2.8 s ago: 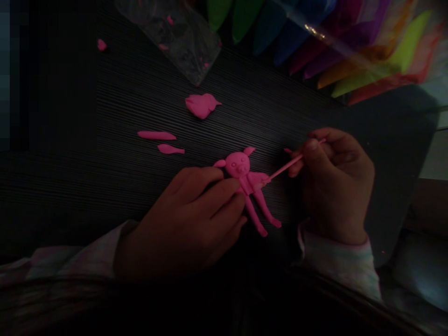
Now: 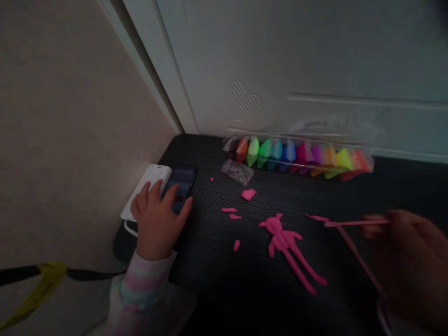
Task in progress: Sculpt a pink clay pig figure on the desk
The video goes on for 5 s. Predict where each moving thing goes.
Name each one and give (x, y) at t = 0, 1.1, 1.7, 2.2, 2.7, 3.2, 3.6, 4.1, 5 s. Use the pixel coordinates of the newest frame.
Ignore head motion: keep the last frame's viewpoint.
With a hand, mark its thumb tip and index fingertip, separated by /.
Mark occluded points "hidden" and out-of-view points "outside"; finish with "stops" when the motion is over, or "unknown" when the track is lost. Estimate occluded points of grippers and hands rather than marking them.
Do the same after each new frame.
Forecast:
pink clay pig figure: (283, 241) (283, 241) (285, 243) (278, 228) (282, 220) (294, 195) (281, 194) (289, 220) (287, 228)
thin pink sculpting stick: (357, 223) (414, 251) (423, 264) stops
rolled pink clay strip: (230, 210) (229, 206) (269, 272) (267, 265) (266, 265) (266, 268) (265, 268) (267, 266) (294, 268)
left hand: (189, 199)/(177, 186) (224, 215)/(228, 210) (266, 291)/(270, 284) (265, 281)/(270, 277) (264, 281)/(271, 276) (266, 286)/(272, 280) (266, 285)/(272, 278) (263, 281)/(270, 279) (261, 282)/(268, 273)
right hand: (391, 215)/(389, 216) (428, 272)/(411, 262) (333, 314)/(324, 290) (279, 260)/(280, 219) (284, 239)/(288, 206) (289, 209)/(326, 181) (279, 202)/(301, 172) (282, 261)/(275, 239) (301, 290)/(290, 260)

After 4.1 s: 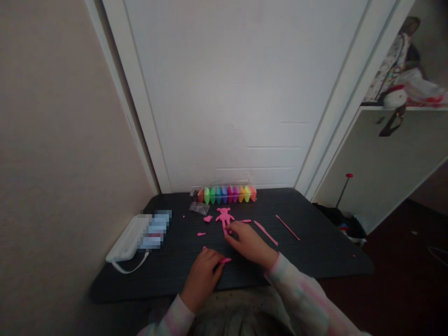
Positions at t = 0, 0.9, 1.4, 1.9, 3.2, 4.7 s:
rolled pink clay strip: (225, 260) (241, 256) hidden hidden (241, 258) hidden
right hand: (225, 238)/(222, 232) (243, 260)/(237, 249) (236, 292)/(230, 263) (237, 286)/(232, 257) (239, 267)/(235, 253) (242, 269)/(241, 245)

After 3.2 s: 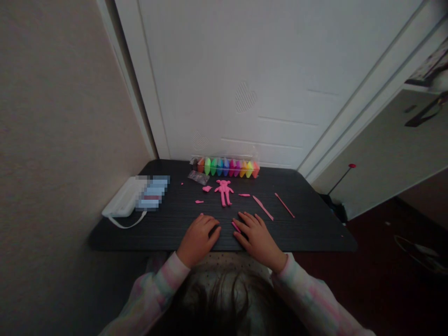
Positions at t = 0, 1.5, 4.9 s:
right hand: (235, 234)/(232, 222) (237, 236)/(238, 216) (231, 199)/(233, 196)

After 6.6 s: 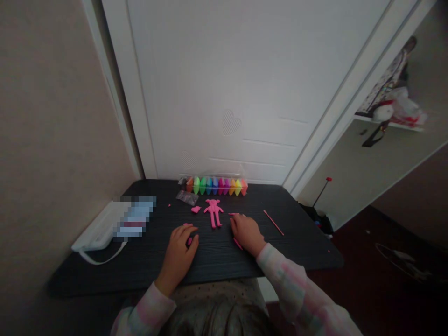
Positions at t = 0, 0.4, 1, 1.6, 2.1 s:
right hand: (232, 219)/(234, 224) (226, 228)/(230, 233) (223, 231)/(227, 236) (229, 226)/(232, 231) (230, 225)/(233, 230)

